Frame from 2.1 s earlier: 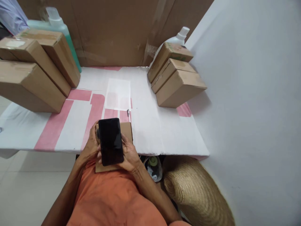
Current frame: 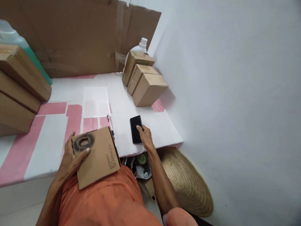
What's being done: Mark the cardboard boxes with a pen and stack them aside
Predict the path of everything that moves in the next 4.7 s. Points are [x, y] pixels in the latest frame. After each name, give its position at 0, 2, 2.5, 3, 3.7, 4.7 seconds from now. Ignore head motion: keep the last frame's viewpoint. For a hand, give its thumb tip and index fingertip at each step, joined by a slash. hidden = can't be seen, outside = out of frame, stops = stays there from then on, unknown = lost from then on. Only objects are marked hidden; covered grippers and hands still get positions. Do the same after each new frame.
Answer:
flat printed cardboard box with black ring mark: [96, 156] outside stops
taped cardboard box with blackened torn corner: [150, 90] [150, 90] [150, 90] [134, 86] [75, 121] [95, 125]
right hand: [137, 124]/[138, 131] [83, 125]/[84, 122] unknown

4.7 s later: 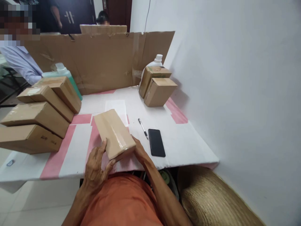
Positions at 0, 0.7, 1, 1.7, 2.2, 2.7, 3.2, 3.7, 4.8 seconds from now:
clear pen with black grip: [143, 129] [143, 129] [143, 129] [143, 129] [143, 129] [143, 126] [163, 127] [156, 178] [143, 128]
taped cardboard box with blackened torn corner: [114, 134] [106, 132] [104, 139] [121, 188] [113, 198] [119, 192] [127, 193] [128, 192] [122, 192]
left hand: [111, 158]/[104, 139] [92, 136]/[88, 133] [78, 138]/[87, 131] [110, 170]/[110, 150] [105, 167]/[108, 154] [106, 167]/[110, 155] [118, 191]/[115, 155] [121, 183]/[114, 150] [117, 175]/[109, 149]
right hand: [130, 134]/[122, 136] [120, 144]/[122, 129] [110, 155]/[116, 148] [109, 156]/[114, 151] [105, 168]/[111, 163] [143, 134]/[144, 132] [151, 128]/[151, 131] [130, 177]/[125, 173] [139, 135]/[143, 137]

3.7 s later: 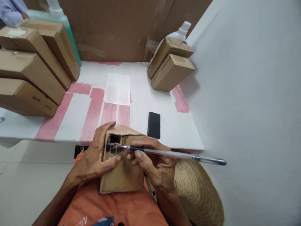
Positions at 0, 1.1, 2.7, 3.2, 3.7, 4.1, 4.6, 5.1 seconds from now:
black smartphone: [154, 125] [154, 125] [181, 137] [118, 171] [129, 160] [172, 122] [149, 125] [147, 123]
clear pen with black grip: [172, 154] [147, 107] [137, 113] stops
taped cardboard box with blackened torn corner: [123, 161] [120, 160] [123, 155] [114, 156] [104, 156] [120, 153] stops
left hand: [120, 154]/[115, 123] [116, 147]/[110, 122] [119, 144]/[116, 118] unknown
right hand: [134, 150]/[130, 145] [140, 114]/[144, 116] [181, 161]/[156, 153] [138, 151]/[97, 174] [148, 149]/[120, 159] [184, 120]/[168, 120] [155, 120]/[152, 129] [149, 120]/[151, 121]

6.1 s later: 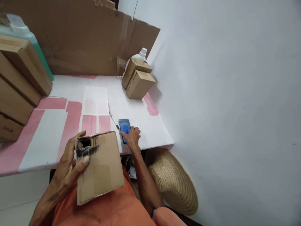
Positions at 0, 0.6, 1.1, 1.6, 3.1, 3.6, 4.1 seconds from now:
taped cardboard box with blackened torn corner: [100, 167] [102, 141] [59, 134] outside hidden [26, 141] [26, 141]
small cardboard box with punctured corner: [140, 85] [140, 85] [140, 85] [140, 85] [144, 81] [95, 92] [77, 107]
left hand: [87, 152]/[84, 133] [81, 141]/[82, 134] [36, 155]/[30, 140] outside [140, 78]/[136, 76] [88, 105]/[85, 98] [62, 110]/[65, 107]
right hand: [121, 132]/[128, 129] [106, 159]/[104, 149] [97, 125]/[83, 131] [50, 148]/[52, 138] [154, 82]/[148, 83] [112, 104]/[111, 98] [94, 119]/[94, 113]

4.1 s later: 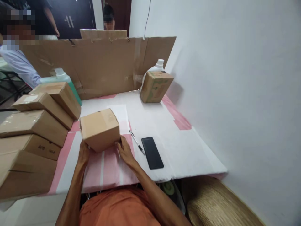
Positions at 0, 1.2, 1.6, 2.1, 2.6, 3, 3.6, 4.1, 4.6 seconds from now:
clear pen with black grip: [137, 143] [137, 143] [137, 143] [137, 143] [137, 143] [137, 143] [135, 142] [182, 185] outside
small cardboard box with punctured corner: [100, 129] [100, 155] [98, 161] [103, 212] [106, 224] [109, 221] [112, 222] [118, 222] [120, 222]
left hand: [88, 135]/[90, 131] [77, 155]/[78, 156] [79, 148]/[80, 138] [97, 190]/[96, 169] unknown
right hand: [115, 141]/[115, 134] [127, 153]/[121, 148] [126, 154]/[120, 156] [106, 187]/[102, 167] [108, 200]/[104, 187] [134, 154]/[136, 150] [142, 152]/[141, 151] [154, 186]/[149, 182] [131, 215]/[130, 214]

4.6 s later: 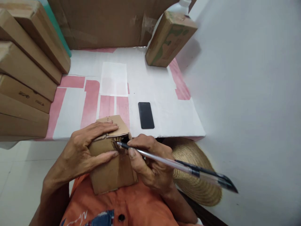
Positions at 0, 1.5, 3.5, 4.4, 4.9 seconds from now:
black smartphone: [146, 115] [146, 115] [150, 203] [160, 113] [153, 115]
clear pen with black grip: [174, 164] [126, 105] [131, 108] stops
small cardboard box with punctured corner: [113, 156] [112, 158] [99, 166] [111, 160] [112, 159]
left hand: [116, 148]/[117, 128] [114, 151]/[114, 126] [112, 142]/[114, 125] [114, 147]/[111, 124] [80, 136]/[102, 119]
right hand: [125, 151]/[125, 149] [126, 110]/[128, 111] [153, 151]/[118, 164] [167, 103]/[153, 112] [158, 113]/[156, 116]

